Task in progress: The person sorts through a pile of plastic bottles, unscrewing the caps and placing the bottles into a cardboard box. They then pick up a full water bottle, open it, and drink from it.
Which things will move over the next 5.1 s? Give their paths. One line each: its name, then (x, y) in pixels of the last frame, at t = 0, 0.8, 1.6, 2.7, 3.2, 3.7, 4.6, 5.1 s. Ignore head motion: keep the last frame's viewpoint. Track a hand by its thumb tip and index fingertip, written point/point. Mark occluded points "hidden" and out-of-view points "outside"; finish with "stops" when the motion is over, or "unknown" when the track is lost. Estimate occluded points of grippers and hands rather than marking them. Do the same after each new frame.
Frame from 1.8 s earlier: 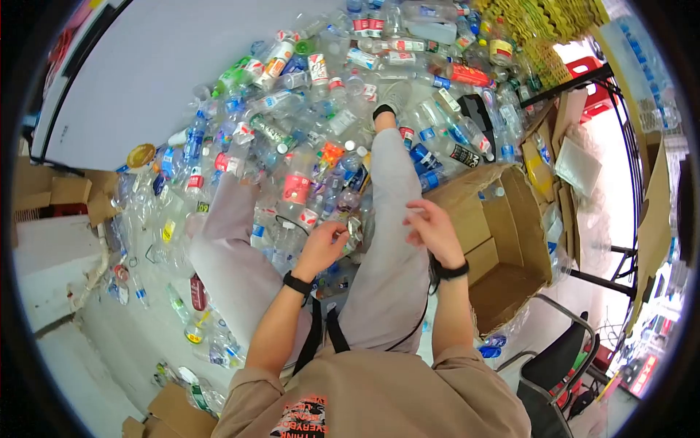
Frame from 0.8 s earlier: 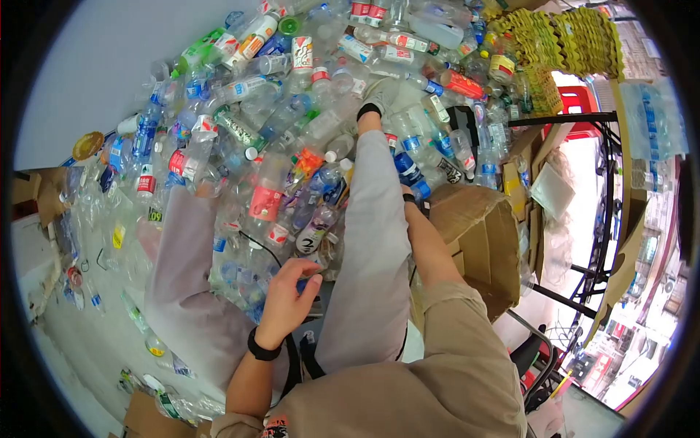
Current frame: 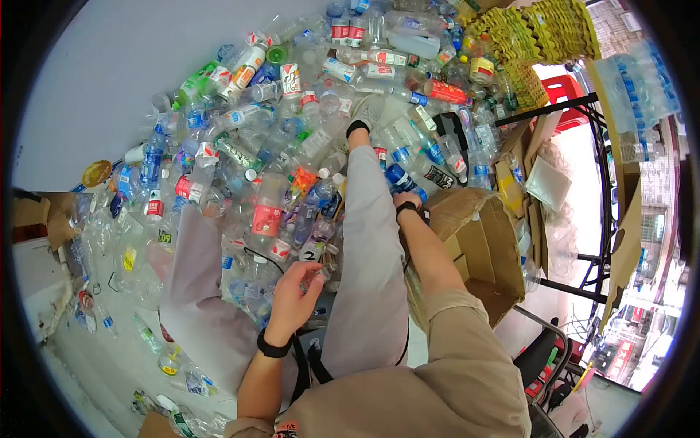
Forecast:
small clear bottle with blue label and white cap: hidden (405, 323) (499, 269) (465, 226) (465, 226) (465, 226) hidden hidden
large ribbed water bottle with blue label: (641, 148) (641, 148) (641, 148) (641, 148) (637, 147) (634, 144) (471, 283) (389, 351)
left hand: (319, 278)/(318, 268) (342, 286)/(339, 263) (350, 292)/(348, 273) (337, 281)/(334, 268) (290, 261)/(288, 252) (276, 271)/(274, 265) (466, 368)/(462, 333) (369, 383)/(348, 375)
right hand: (397, 195)/(401, 199) (424, 329)/(437, 317) (504, 264)/(511, 262) (587, 221)/(585, 211) (651, 153)/(653, 149) (640, 145)/(649, 140) (489, 368)/(520, 360) (431, 413)/(471, 393)

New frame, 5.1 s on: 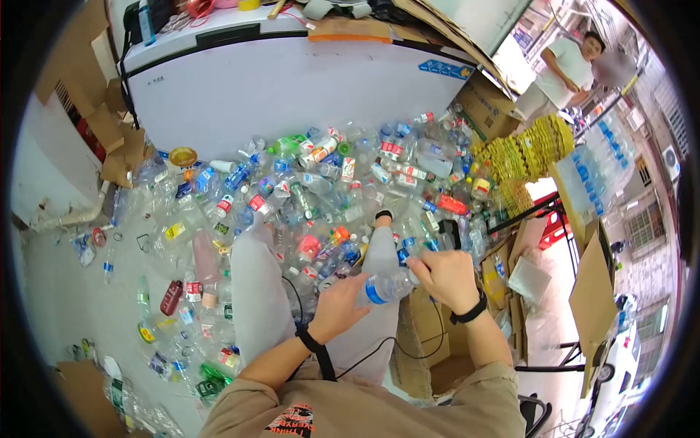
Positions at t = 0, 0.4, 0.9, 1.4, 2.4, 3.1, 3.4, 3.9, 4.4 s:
large ribbed water bottle with blue label: (385, 287) (381, 304) (395, 330) (415, 376) (478, 347) (486, 341) (459, 353) (426, 307) (419, 289)
left hand: (368, 305)/(364, 272) (373, 323)/(369, 286) (378, 350)/(394, 300) (395, 333)/(403, 300) (472, 278)/(539, 291) (481, 275)/(546, 288) (430, 300)/(456, 278) (383, 323)/(401, 287) (379, 314)/(394, 276)
right hand: (409, 265)/(430, 271) (404, 290)/(428, 284) (465, 336)/(463, 315) (459, 266)/(432, 258) (406, 297)/(391, 299) (406, 295)/(390, 292) (504, 337)/(497, 308) (472, 329)/(462, 315) (444, 277)/(458, 283)

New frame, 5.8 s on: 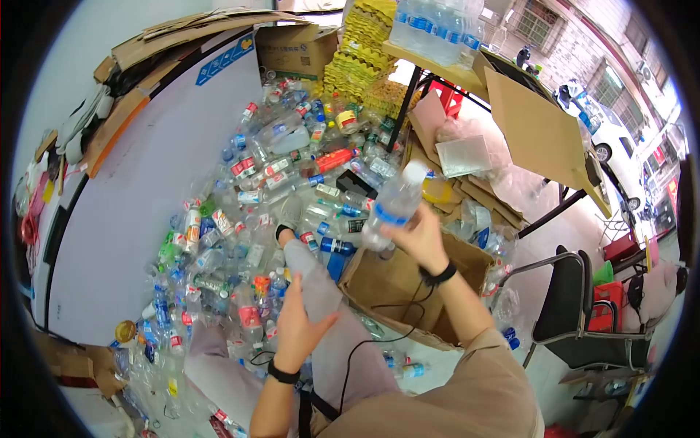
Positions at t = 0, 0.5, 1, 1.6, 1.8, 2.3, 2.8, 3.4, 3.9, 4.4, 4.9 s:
large ribbed water bottle with blue label: (393, 209) (471, 48) (472, 49) hidden hidden hidden hidden hidden hidden (467, 49) (467, 49)
clear bottle with red-and-white label and white cap: hidden hidden hidden (275, 338) (275, 338) (275, 338) (276, 332) (252, 314) (300, 332) (587, 327) (624, 321)
left hand: (336, 315)/(298, 275) (267, 323)/(242, 309) (276, 329)/(258, 317) (253, 330)/(244, 324) (218, 317)/(213, 314) (195, 308)/(192, 305) (208, 315)/(205, 311) (261, 343)/(235, 318) (293, 356)/(275, 326) (287, 351)/(265, 320) (271, 350)/(249, 323)
right hand: (384, 228)/(394, 197) (460, 54)/(481, 53) (460, 59)/(478, 63) (390, 171)/(378, 168) (297, 258)/(289, 263) (267, 338)/(269, 337) (273, 345)/(284, 338) (271, 347)/(274, 309) (302, 345)/(303, 329) unknown

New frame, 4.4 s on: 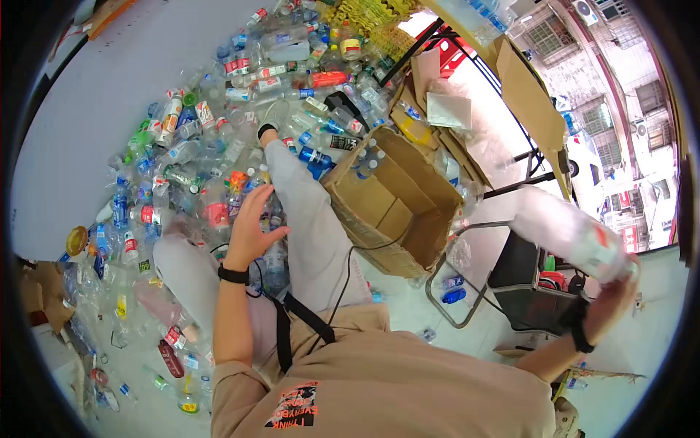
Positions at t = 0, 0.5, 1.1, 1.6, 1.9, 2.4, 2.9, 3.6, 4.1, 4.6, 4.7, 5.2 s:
clear bottle with red-and-white label and white cap: (571, 233) (587, 265) (361, 176) (364, 186) (366, 191) (368, 199) stops
pale purple bottle with white cap: hidden hidden hidden hidden hidden hidden (240, 210) (231, 189) (250, 206) (378, 178) (365, 178) hidden
left hand: (286, 230)/(271, 188) (267, 228)/(251, 191) (266, 216)/(256, 192) (260, 210)/(253, 193) (262, 210)/(254, 193) (238, 214)/(233, 211) (208, 209)/(203, 205) (242, 205)/(234, 196) (241, 205)/(248, 201) (256, 199)/(262, 194) stops
right hand: (631, 269)/(631, 253) (634, 266)/(630, 261) (363, 173)/(371, 166) (355, 166)/(358, 167) (355, 163)/(363, 153) (285, 172)/(285, 173) (238, 201)/(253, 185) (244, 192)/(255, 166) (276, 227)/(281, 209) (382, 173)/(391, 174) (361, 177)/(370, 174) (346, 178)/(350, 173)

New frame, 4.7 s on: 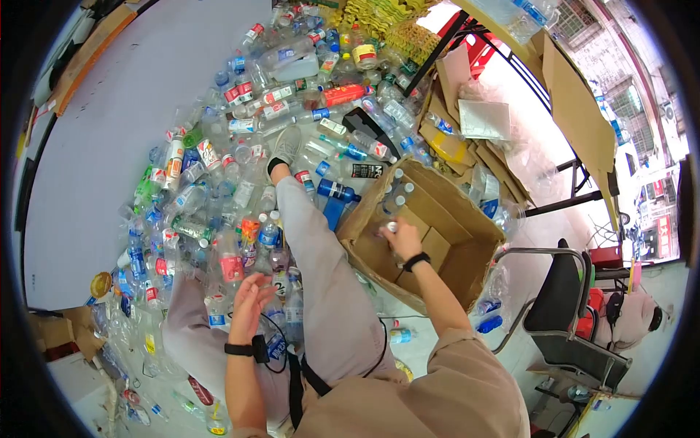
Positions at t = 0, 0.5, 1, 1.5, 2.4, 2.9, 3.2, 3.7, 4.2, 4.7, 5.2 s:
clear bottle with red-and-white label and white cap: (395, 242) (395, 242) (395, 238) (399, 247) (371, 236) hidden hidden hidden hidden hidden hidden
clear bluish bottle with white cap: hidden hidden hidden hidden hidden hidden hidden hidden hidden (254, 287) (236, 288)
left hand: (254, 285)/(261, 275) (258, 281)/(263, 273) (251, 284)/(256, 277) (256, 284)/(260, 279) (254, 292)/(258, 283) (242, 295)/(246, 285) (232, 295)/(237, 289) (189, 306)/(193, 299) (180, 308)/(183, 302) (192, 301)/(196, 295) (249, 314)/(234, 282)
right hand: (383, 229)/(394, 223) (371, 216)/(375, 209) (394, 263)/(404, 259) (379, 257)/(379, 256) (361, 214)/(356, 224) (363, 209)/(359, 217) (383, 210)/(383, 215) (253, 263)/(258, 265) (267, 320)/(273, 299) (253, 300)/(269, 280) (255, 322)/(254, 281)

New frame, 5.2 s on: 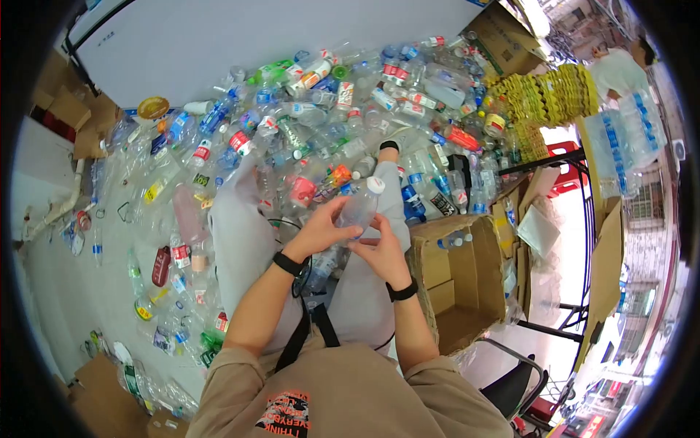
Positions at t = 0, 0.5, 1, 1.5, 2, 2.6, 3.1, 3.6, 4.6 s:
clear bluish bottle with white cap: (360, 206) (400, 246) (449, 265) (441, 247) (452, 242) stops
clear bottle with purple cap and a 2 on its label: (335, 227) (335, 227) (335, 227) (335, 227) (335, 227) (335, 227) (340, 230) (375, 222) (455, 270)
left hand: (361, 232)/(359, 200) (367, 260)/(374, 232) (367, 246)/(371, 227) (360, 240)/(362, 223) (351, 225)/(350, 214) (323, 202)/(323, 197) (321, 199)/(319, 192) (358, 240)/(359, 207) (363, 246)/(370, 220)
right hand: (353, 243)/(373, 212) (424, 257)/(434, 247) (453, 270)/(459, 269) (434, 245)/(442, 245) (450, 240)/(458, 238) (327, 231)/(338, 232) (325, 237)/(333, 243) (369, 234)/(394, 210) (459, 273)/(465, 271)

